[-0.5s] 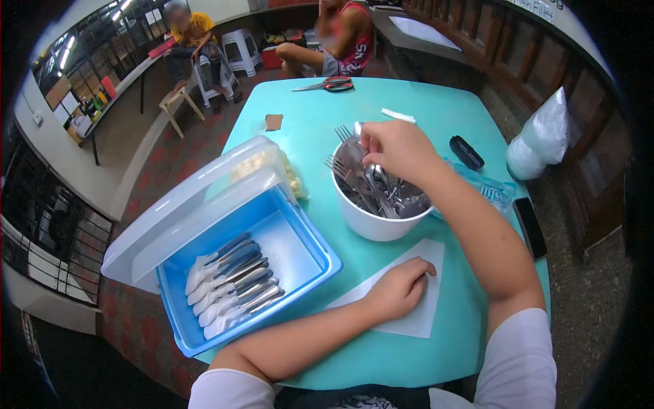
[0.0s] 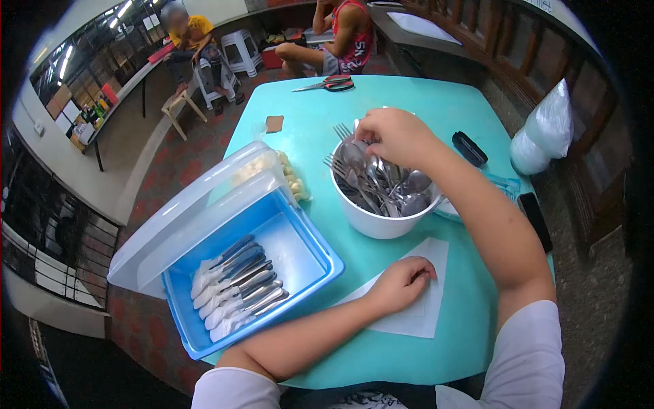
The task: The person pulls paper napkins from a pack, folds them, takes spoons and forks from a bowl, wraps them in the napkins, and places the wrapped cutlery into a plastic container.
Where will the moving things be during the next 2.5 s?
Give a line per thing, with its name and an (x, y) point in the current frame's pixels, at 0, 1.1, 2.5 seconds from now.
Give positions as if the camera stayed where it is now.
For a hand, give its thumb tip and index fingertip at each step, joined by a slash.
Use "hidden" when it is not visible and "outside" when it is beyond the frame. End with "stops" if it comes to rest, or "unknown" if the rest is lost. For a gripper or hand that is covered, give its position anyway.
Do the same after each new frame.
left hand: (425, 278)/(430, 278) (429, 273)/(429, 254) (425, 259)/(434, 263)
right hand: (372, 151)/(361, 137) (428, 266)/(426, 262) (516, 340)/(513, 325)

